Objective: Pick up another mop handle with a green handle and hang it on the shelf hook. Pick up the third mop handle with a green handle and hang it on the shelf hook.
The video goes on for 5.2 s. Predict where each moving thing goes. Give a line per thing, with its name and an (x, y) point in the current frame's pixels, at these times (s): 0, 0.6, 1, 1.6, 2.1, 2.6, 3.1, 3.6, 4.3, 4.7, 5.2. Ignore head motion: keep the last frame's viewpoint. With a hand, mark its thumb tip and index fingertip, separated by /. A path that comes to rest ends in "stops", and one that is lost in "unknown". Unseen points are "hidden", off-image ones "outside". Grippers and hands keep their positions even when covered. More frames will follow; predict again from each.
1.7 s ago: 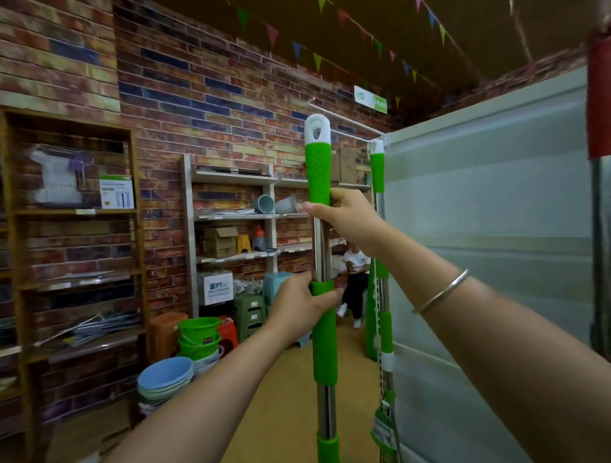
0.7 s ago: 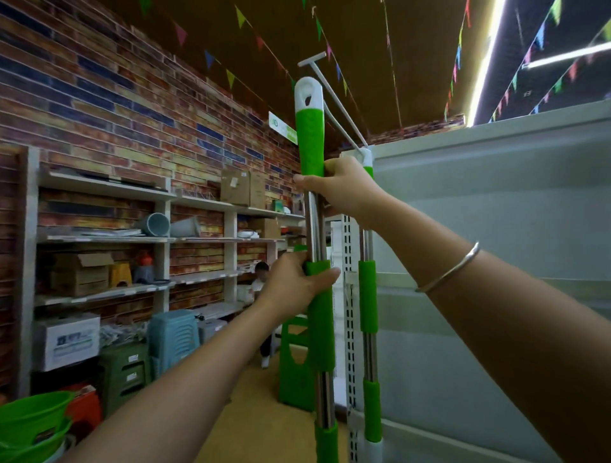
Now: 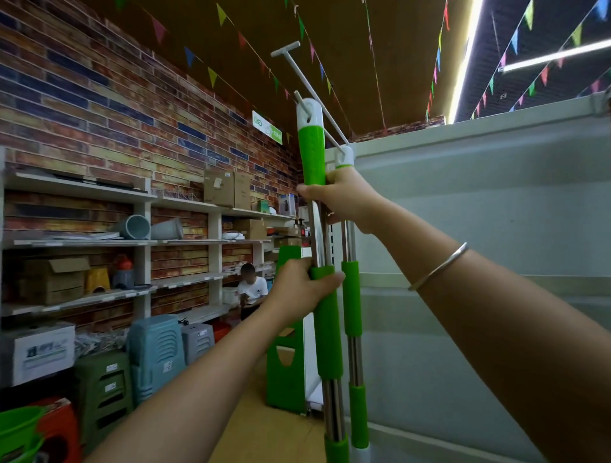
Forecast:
green-handled sponge mop: (327, 329) (344, 314) (347, 312) (345, 309) (349, 312) stops
left hand: (342, 272)/(338, 275) (355, 273)/(353, 273) (359, 273)/(356, 274) (356, 307)/(344, 304) (449, 429)/(403, 400) unknown
right hand: (295, 188)/(307, 196) (317, 202)/(328, 209) (319, 205)/(331, 213) (354, 256)/(361, 259) (609, 418)/(606, 435) unknown

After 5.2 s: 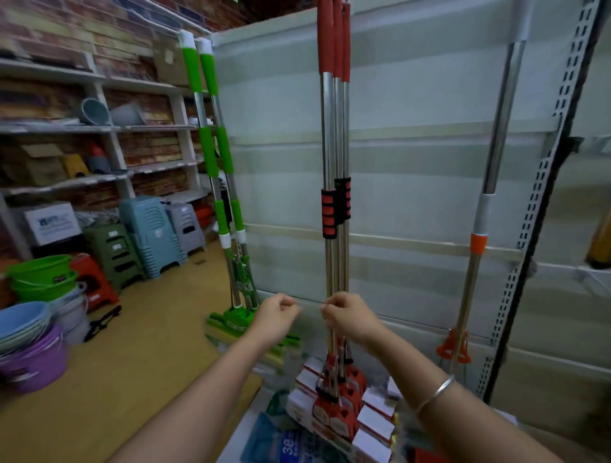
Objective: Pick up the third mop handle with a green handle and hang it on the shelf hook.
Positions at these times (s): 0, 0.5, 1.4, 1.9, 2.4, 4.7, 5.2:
green-handled sponge mop: (209, 154) (209, 154) (210, 155) (190, 156) (139, 158) (190, 154) (209, 151)
left hand: (299, 304)/(298, 304) (244, 260)/(246, 265) (217, 143)/(205, 144) (192, 143)/(185, 140) (140, 139)/(139, 139) (189, 130)/(191, 134) unknown
right hand: (321, 305)/(320, 313) (283, 248)/(285, 256) (213, 198)/(217, 188) (191, 190)/(191, 191) (144, 126)/(139, 117) (168, 108)/(180, 110) (197, 119)/(201, 116)

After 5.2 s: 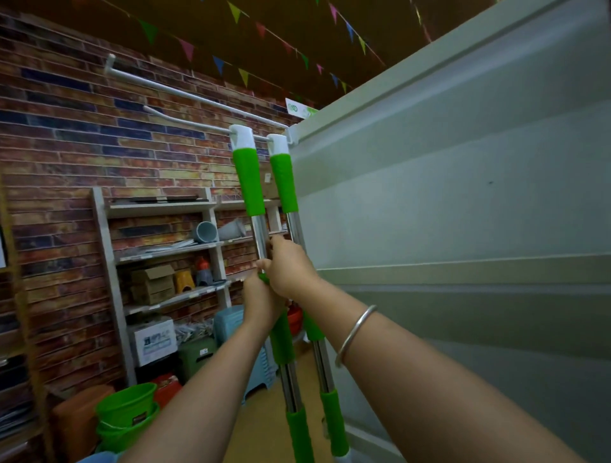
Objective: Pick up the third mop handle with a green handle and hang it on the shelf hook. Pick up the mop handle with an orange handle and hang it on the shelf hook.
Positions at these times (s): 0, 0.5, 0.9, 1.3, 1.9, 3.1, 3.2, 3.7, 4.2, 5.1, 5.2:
green-handled sponge mop: (277, 323) (289, 322) (294, 343) stops
right hand: (260, 257)/(269, 248) (282, 269)/(295, 268) (343, 362)/(355, 349) outside unknown

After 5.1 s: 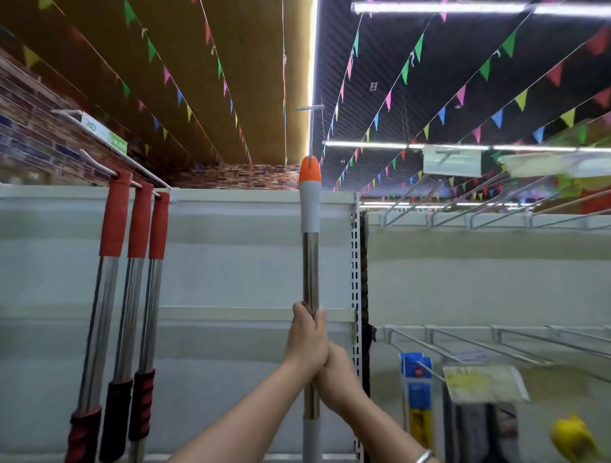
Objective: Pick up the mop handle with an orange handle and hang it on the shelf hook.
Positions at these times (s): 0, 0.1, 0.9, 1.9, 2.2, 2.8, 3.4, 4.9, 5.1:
mop with orange and grey handle: (311, 377) (313, 379) outside (320, 436) (308, 420) (297, 412) (309, 424) (309, 386) (319, 388)
left hand: (320, 302)/(314, 316) (321, 297)/(314, 312) (342, 318)/(334, 357) (339, 277)/(336, 326) (328, 273)/(326, 319) (311, 271)/(311, 314) (325, 273)/(324, 320) (315, 281)/(318, 314) (320, 279)/(326, 312)
right hand: (308, 360)/(300, 362) (311, 360)/(303, 364) (306, 440)/(298, 412) (300, 399)/(319, 397) (293, 387)/(309, 385) (280, 380)/(299, 379) (288, 389)/(308, 386) (298, 358)/(302, 375) (307, 358)/(313, 376)

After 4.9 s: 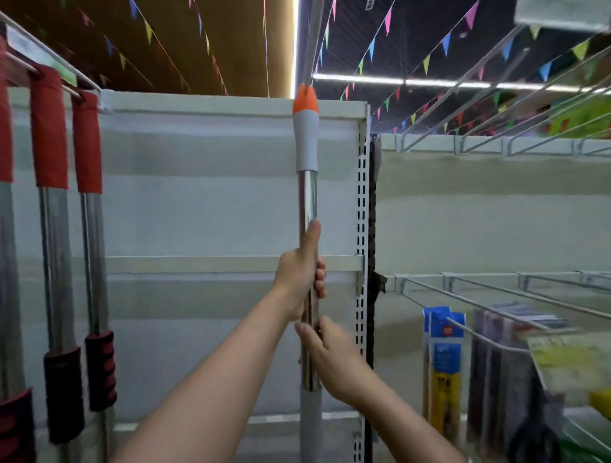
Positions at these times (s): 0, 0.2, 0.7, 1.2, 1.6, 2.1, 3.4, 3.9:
mop with orange and grey handle: (310, 351) (325, 355) (338, 339) (308, 329) (306, 322) (316, 326) stops
left hand: (318, 218)/(322, 261) (325, 214)/(333, 258) (335, 217)/(339, 259) (317, 222)/(319, 260) (319, 228)/(318, 263) (239, 308)/(230, 335) (59, 276)/(53, 273) (51, 289)/(52, 288)
right hand: (295, 318)/(301, 337) (308, 319)/(315, 339) (324, 314)/(337, 335) (295, 310)/(299, 324) (294, 317)/(300, 329) (262, 388)/(285, 347) (8, 403)/(54, 345) (19, 405)/(58, 340)

